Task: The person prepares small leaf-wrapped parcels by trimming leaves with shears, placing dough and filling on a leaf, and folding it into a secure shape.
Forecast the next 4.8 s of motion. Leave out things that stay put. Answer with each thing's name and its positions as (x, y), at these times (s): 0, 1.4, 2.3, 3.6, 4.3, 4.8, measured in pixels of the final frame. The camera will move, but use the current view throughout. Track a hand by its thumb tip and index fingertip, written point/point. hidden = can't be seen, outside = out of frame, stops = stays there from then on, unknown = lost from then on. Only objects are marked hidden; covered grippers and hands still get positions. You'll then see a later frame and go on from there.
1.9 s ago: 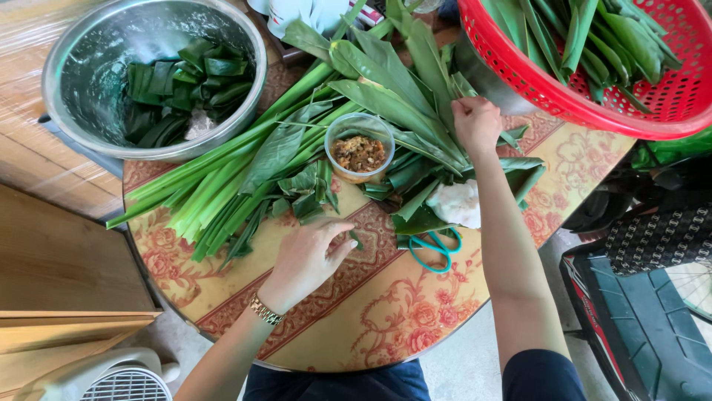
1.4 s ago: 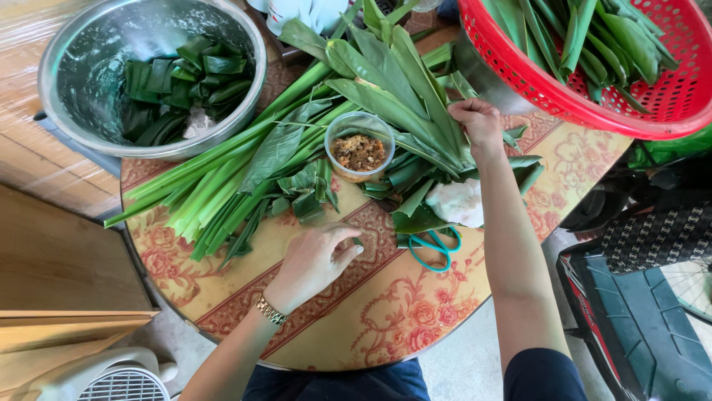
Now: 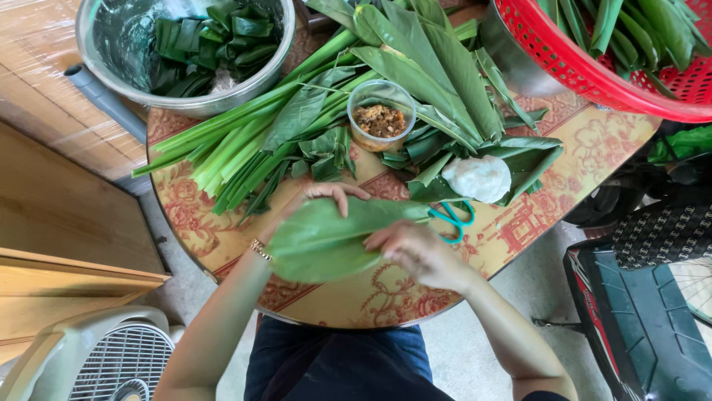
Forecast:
broad green wrapping leaf: (339, 236) (353, 239) stops
teal-handled scissors: (443, 214) (443, 214) (443, 214) (429, 221) (519, 247) (501, 253)
left hand: (333, 198)/(341, 216) (390, 250)/(401, 229) (460, 178)/(448, 163) (432, 176)/(434, 161) (447, 168)/(442, 159) (441, 168)/(440, 160)
right hand: (387, 257)/(389, 253) (474, 203)/(479, 191) (464, 185)/(481, 154) (423, 222)/(442, 211) (497, 277)/(539, 228) (518, 289)/(469, 266)

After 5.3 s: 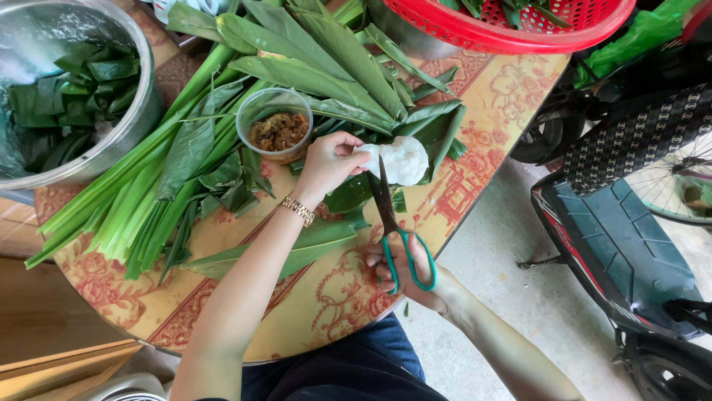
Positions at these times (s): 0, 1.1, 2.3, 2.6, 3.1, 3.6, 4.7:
teal-handled scissors: (393, 228) (388, 203) (384, 198) stops
small piece of white dough: (365, 157) (336, 159) (302, 268) (285, 269) (291, 270) (286, 267) (290, 257)
left hand: (367, 155)/(364, 148) (321, 149)/(338, 149) (303, 303)/(299, 272) (290, 292)/(290, 280) (287, 280)/(280, 279) (279, 293)/(284, 278) (281, 277)/(276, 275)
right hand: (414, 232)/(364, 249) (378, 222)/(393, 213) (318, 267)/(314, 262) (307, 282)/(286, 269) (314, 288)/(300, 275) (303, 302)/(286, 281) (286, 123)/(277, 117)

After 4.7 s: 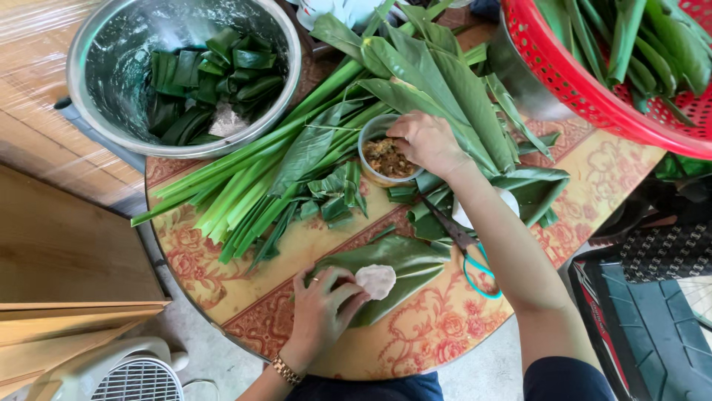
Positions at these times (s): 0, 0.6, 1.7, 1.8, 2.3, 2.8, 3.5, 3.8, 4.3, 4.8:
right hand: (398, 145)/(391, 138) (395, 147)/(393, 139) (388, 285)/(378, 271) (395, 285)/(387, 268) (407, 282)/(399, 275) (416, 146)/(411, 147) (410, 142)/(403, 139) (409, 152)/(401, 148) (401, 141)/(399, 133) (406, 141)/(408, 133)

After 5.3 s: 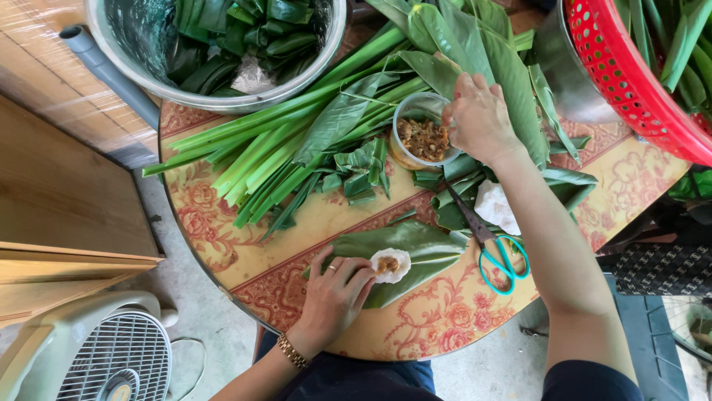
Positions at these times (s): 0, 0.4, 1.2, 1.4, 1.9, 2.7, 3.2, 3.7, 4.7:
small piece of white dough: (389, 265) (389, 266) (390, 266) (391, 265) (392, 266) (390, 266) (389, 270) stops
clear plastic cup of filling: (426, 131) (427, 131) (413, 149) (409, 154) stops
small orange shrimp piece: hidden hidden (423, 177) (423, 177) (419, 186) (426, 168) (405, 255) (385, 275) (387, 271)
right hand: (458, 135)/(449, 130) (448, 128)/(445, 130) (440, 162)/(441, 159) (449, 180)/(438, 172) (432, 205)/(429, 182) (435, 167)/(433, 165) (417, 257)/(415, 254) (388, 270)/(392, 265) (390, 268)/(397, 258)

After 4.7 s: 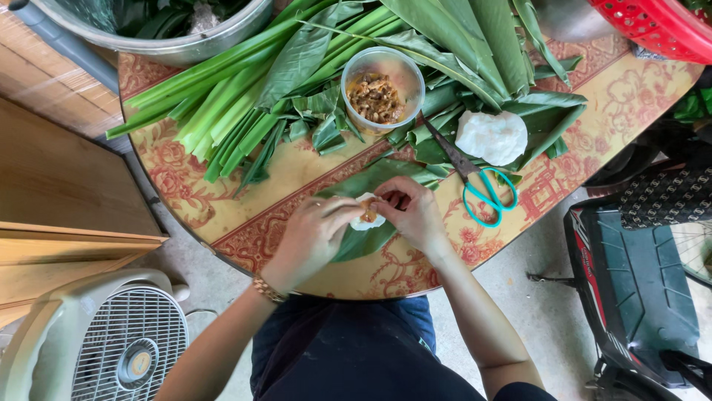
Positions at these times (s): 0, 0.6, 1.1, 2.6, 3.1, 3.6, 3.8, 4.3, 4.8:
broad green wrapping leaf: (365, 209) (372, 212) (375, 212) (381, 216) stops
small piece of white dough: (367, 212) (374, 212) (377, 210) (386, 212) (387, 210) stops
left hand: (350, 227)/(362, 214) (354, 226)/(361, 213) (374, 211)/(369, 206) (373, 210)/(380, 202) (384, 203)/(378, 197) (387, 201)/(378, 193) (380, 201)/(381, 194) (373, 246)/(377, 236) (378, 241)/(378, 220)
right hand: (372, 207)/(379, 197) (382, 217)/(379, 201) (377, 225)/(383, 210) (382, 235)/(389, 218) (386, 229)/(395, 212) (382, 231)/(386, 216) (387, 226)/(388, 214) (394, 226)/(390, 211) (393, 219)/(392, 208)

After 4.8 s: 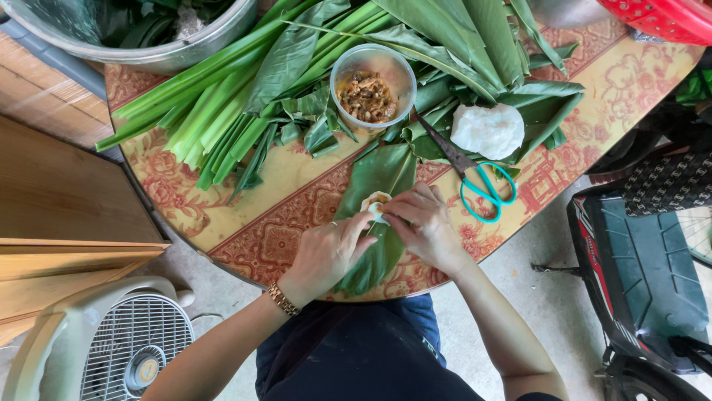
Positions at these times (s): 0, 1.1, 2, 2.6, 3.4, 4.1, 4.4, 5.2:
broad green wrapping leaf: (376, 214) (370, 222) (371, 224) (371, 224) (378, 215) (372, 212) (368, 211) (303, 238)
small piece of white dough: (376, 206) (379, 212) (381, 219) (379, 214) (376, 197) (366, 185) (360, 183) (329, 219)
left hand: (373, 240)/(371, 219) (379, 214)/(377, 197) (370, 214)/(375, 209) (379, 227)/(379, 208) (378, 193)/(370, 193) (370, 186)/(361, 171) (363, 181)/(354, 170) (332, 217)/(324, 197)
right hand: (387, 218)/(385, 207) (387, 212)/(391, 201) (392, 219)/(390, 208) (388, 213)/(392, 200) (400, 259)/(387, 241) (399, 260)/(380, 238) (396, 261)/(379, 239) (386, 232)/(381, 221)

